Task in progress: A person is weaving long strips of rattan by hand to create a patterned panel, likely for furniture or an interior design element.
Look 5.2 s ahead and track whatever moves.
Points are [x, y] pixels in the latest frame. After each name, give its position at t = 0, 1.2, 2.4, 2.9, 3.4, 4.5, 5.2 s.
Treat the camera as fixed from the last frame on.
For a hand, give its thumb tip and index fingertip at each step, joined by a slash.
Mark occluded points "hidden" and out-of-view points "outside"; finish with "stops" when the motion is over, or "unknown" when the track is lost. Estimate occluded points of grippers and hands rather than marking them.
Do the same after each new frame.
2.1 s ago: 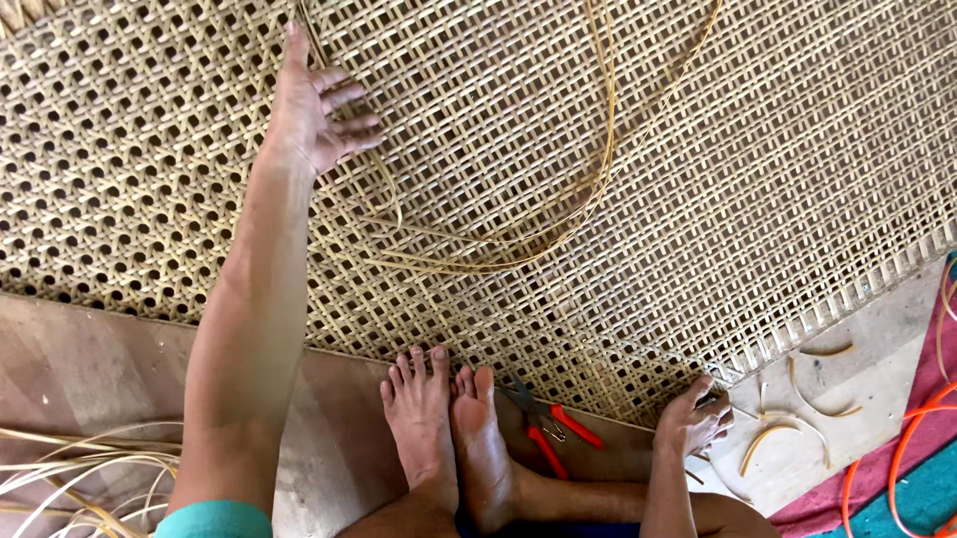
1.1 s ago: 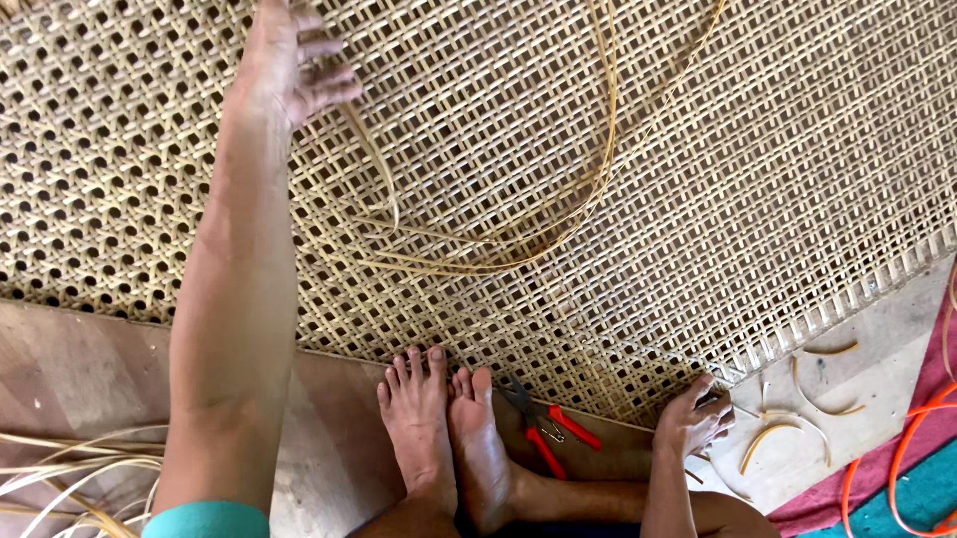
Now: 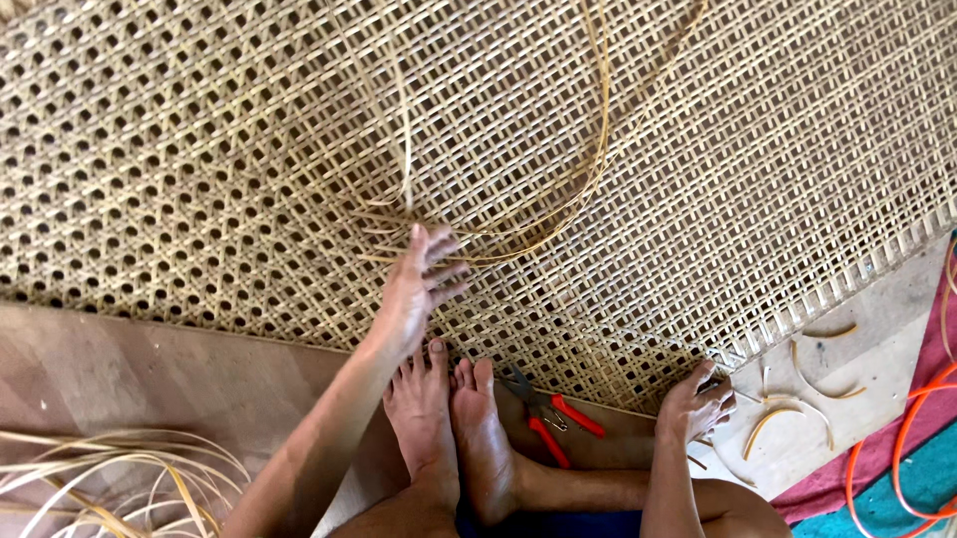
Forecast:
pale rattan strands: [399, 97] [408, 98] [341, 105] [339, 102] [331, 97] [358, 97] [335, 95]
left hand: [417, 229]/[447, 225] [373, 197]/[418, 196] [332, 136]/[370, 140] [306, 100]/[353, 115] [284, 43]/[325, 77] [388, 244]/[383, 214] [319, 182]/[359, 172]

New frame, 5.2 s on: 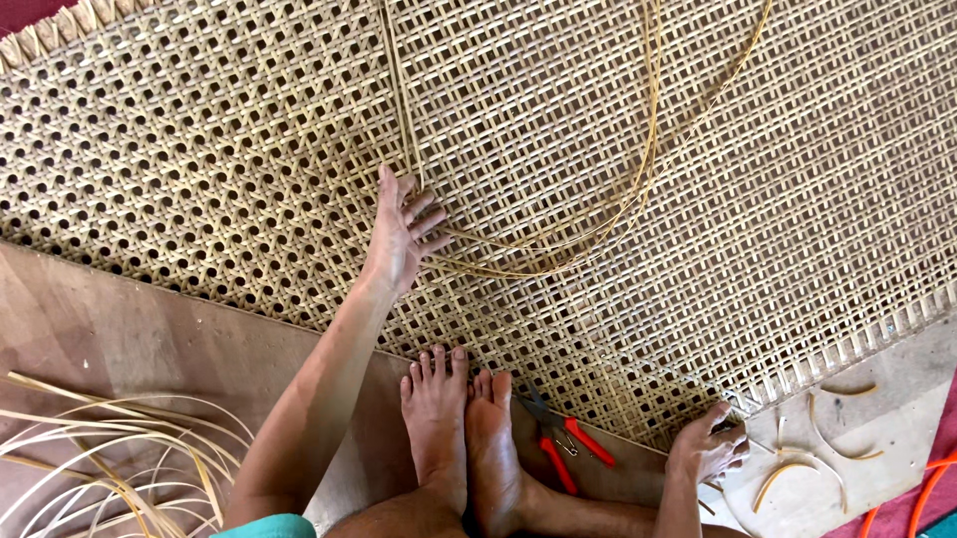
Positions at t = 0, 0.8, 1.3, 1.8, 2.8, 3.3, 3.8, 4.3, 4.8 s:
pale rattan strands: [401, 105] [402, 108] [417, 102] [423, 118] [435, 122] stops
long golden rattan strip: [640, 179] [640, 179] [640, 179] [640, 179] [640, 179] [631, 276] [600, 435] [486, 410] [288, 345]
left hand: [384, 176]/[411, 176] [347, 98]/[381, 117] [324, 48]/[366, 73] [337, 30]/[358, 63] [437, 280]/[436, 266] [468, 316]/[468, 313] [471, 393]/[494, 381] [424, 365]/[440, 350] [409, 317]/[416, 314]
right hand: [732, 404]/[740, 426] [730, 402]/[742, 427] [733, 402]/[743, 426] [729, 405]/[741, 430] [733, 418]/[769, 438] [525, 328]/[517, 314] [580, 373]/[575, 370] [503, 365]/[491, 379] [448, 306]/[450, 299]

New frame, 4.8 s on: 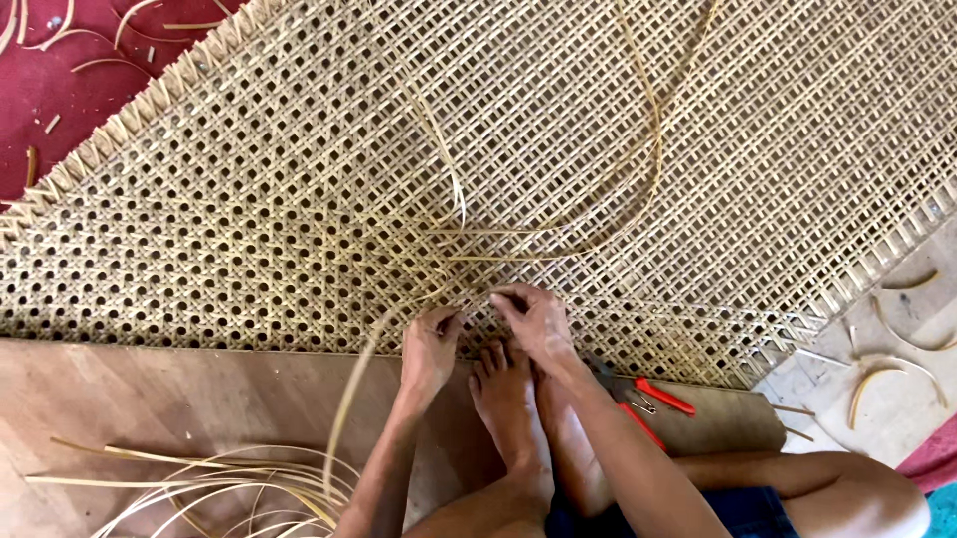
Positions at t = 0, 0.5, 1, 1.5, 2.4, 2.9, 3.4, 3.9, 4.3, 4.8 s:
long golden rattan strip: [366, 351] [363, 372] [329, 371] [283, 360] [305, 207] [328, 316] [362, 255] [340, 205] [326, 195] [387, 241]
left hand: [457, 318]/[462, 314] [444, 316]/[449, 312] [424, 310]/[430, 302] [434, 298]/[440, 288] [450, 298]/[454, 289] [417, 313]/[423, 307] [543, 290]/[546, 277] [466, 310]/[465, 307] [482, 288]/[483, 283] [429, 283]/[438, 270]
right hand: [490, 297]/[491, 291] [463, 292]/[464, 287] [455, 276]/[457, 276] [457, 271]/[462, 271] [467, 279]/[475, 276] [499, 267]/[505, 268] [604, 275]/[604, 277] [496, 278]/[504, 279] [502, 274]/[506, 271] [607, 270]/[613, 263]

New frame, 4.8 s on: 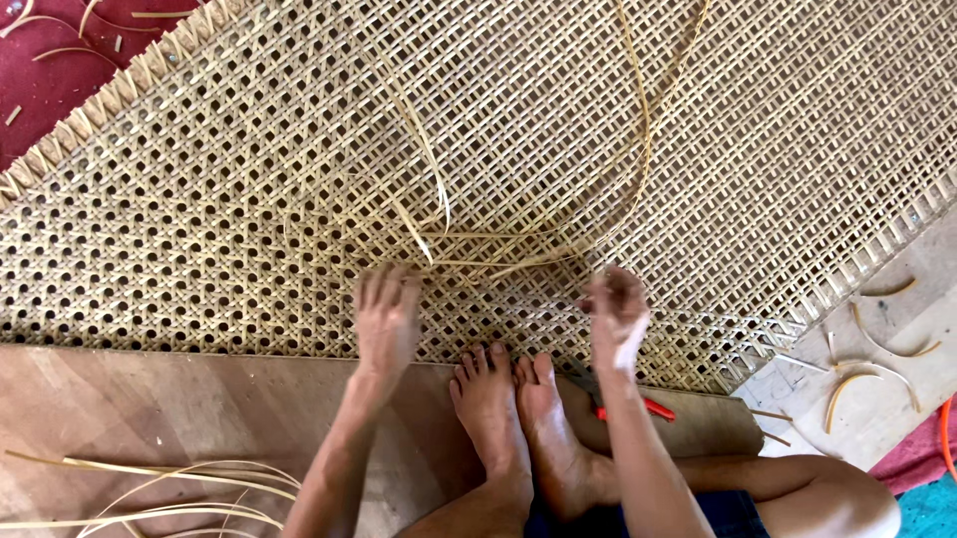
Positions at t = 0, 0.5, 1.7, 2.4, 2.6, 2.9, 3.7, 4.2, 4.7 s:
long golden rattan strip: [366, 247] [347, 294] [416, 326] [300, 382] [294, 375] [455, 357] [369, 273] [381, 329] [447, 323]
left hand: [411, 287]/[421, 274] [337, 301]/[339, 300] [473, 334]/[468, 337] [481, 316]/[488, 309] [479, 312]/[486, 305] [540, 305]/[552, 289] [506, 309]/[512, 300] [479, 325]/[483, 315] [504, 444]/[516, 397]
right hand: [592, 277]/[598, 269] [587, 276]/[570, 280] [633, 325]/[625, 327] [496, 287]/[504, 285] [499, 287]/[507, 281] [570, 284]/[572, 281] [526, 282]/[531, 283] [566, 276]/[569, 277] [586, 282]/[590, 282]

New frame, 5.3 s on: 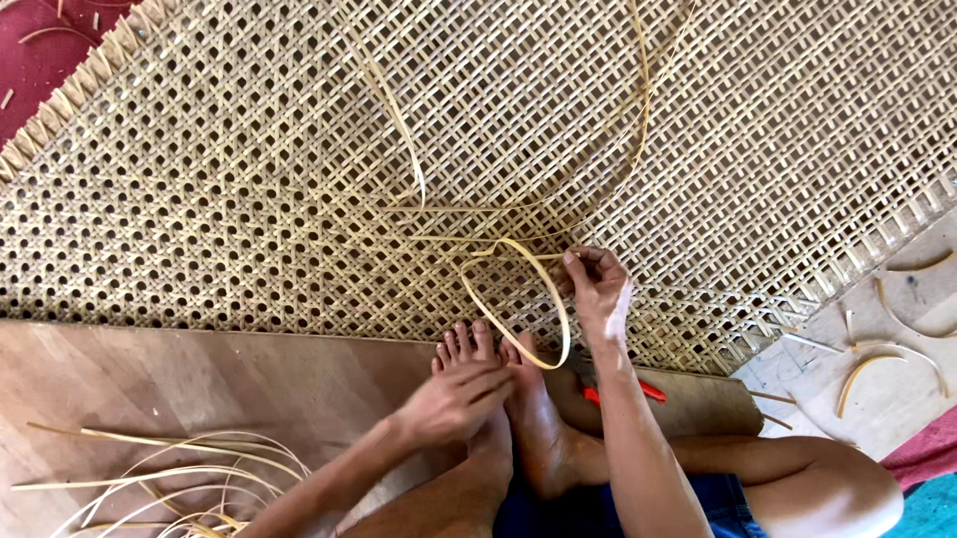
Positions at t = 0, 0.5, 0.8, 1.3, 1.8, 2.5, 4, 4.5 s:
long golden rattan strip: [556, 306] [353, 211] [368, 258] [363, 236] [358, 233] [395, 224] [590, 265] [701, 307]
left hand: [491, 396]/[512, 382] [532, 283]/[534, 277] [517, 289]/[522, 281] [536, 268]/[543, 262] [528, 277]/[528, 272] [462, 265]/[472, 256] [460, 265]/[476, 256] [576, 279]/[584, 255]
right hand: [565, 257]/[569, 257] [559, 261]/[557, 260] [532, 262]/[542, 261] [546, 267]/[547, 258] [534, 265]/[545, 259] [606, 262]/[613, 254] [592, 264]/[577, 265] [830, 334]/[813, 328]

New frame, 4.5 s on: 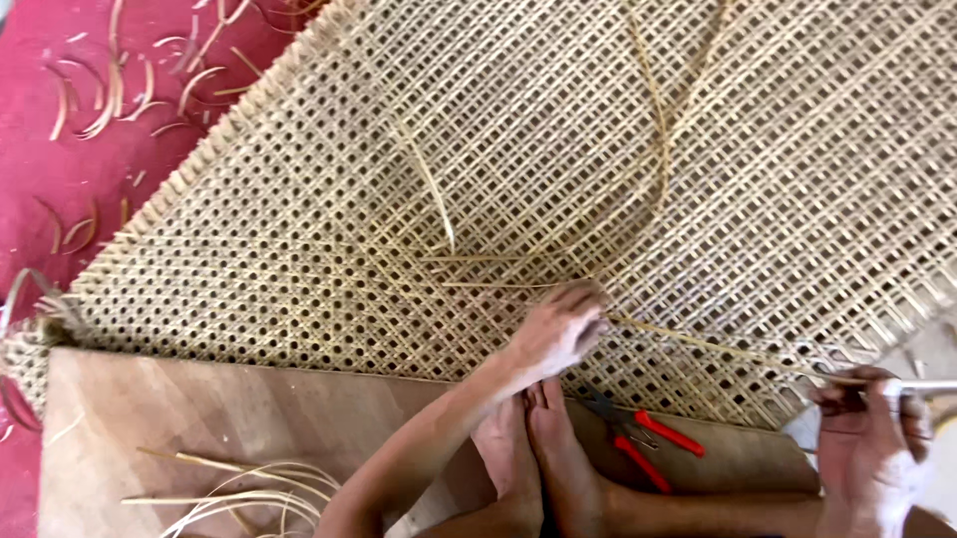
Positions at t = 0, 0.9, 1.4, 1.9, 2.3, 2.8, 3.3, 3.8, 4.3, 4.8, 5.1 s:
long golden rattan strip: [733, 353] [457, 341] [445, 349] [445, 339] [512, 312] [521, 331] [522, 332] [505, 292] [540, 322] [523, 338] [525, 343]
left hand: [599, 322]/[606, 299] [583, 346]/[595, 338] [566, 346]/[569, 338] [566, 336]/[575, 328] [635, 334]/[647, 308] [603, 341]/[606, 335] [601, 338]/[604, 334] [604, 322]/[618, 315] [512, 346]/[519, 345] [590, 395]/[561, 380] [582, 393]/[564, 390]
right hand: [887, 384]/[868, 378] [611, 323]/[617, 320] [593, 311]/[601, 310] [593, 309]/[598, 306] [664, 310]/[674, 312] [626, 313]/[631, 310] [623, 318]/[636, 310] [657, 304]/[664, 306] [677, 304]/[681, 306] [670, 338]/[666, 337] [605, 390]/[600, 385]

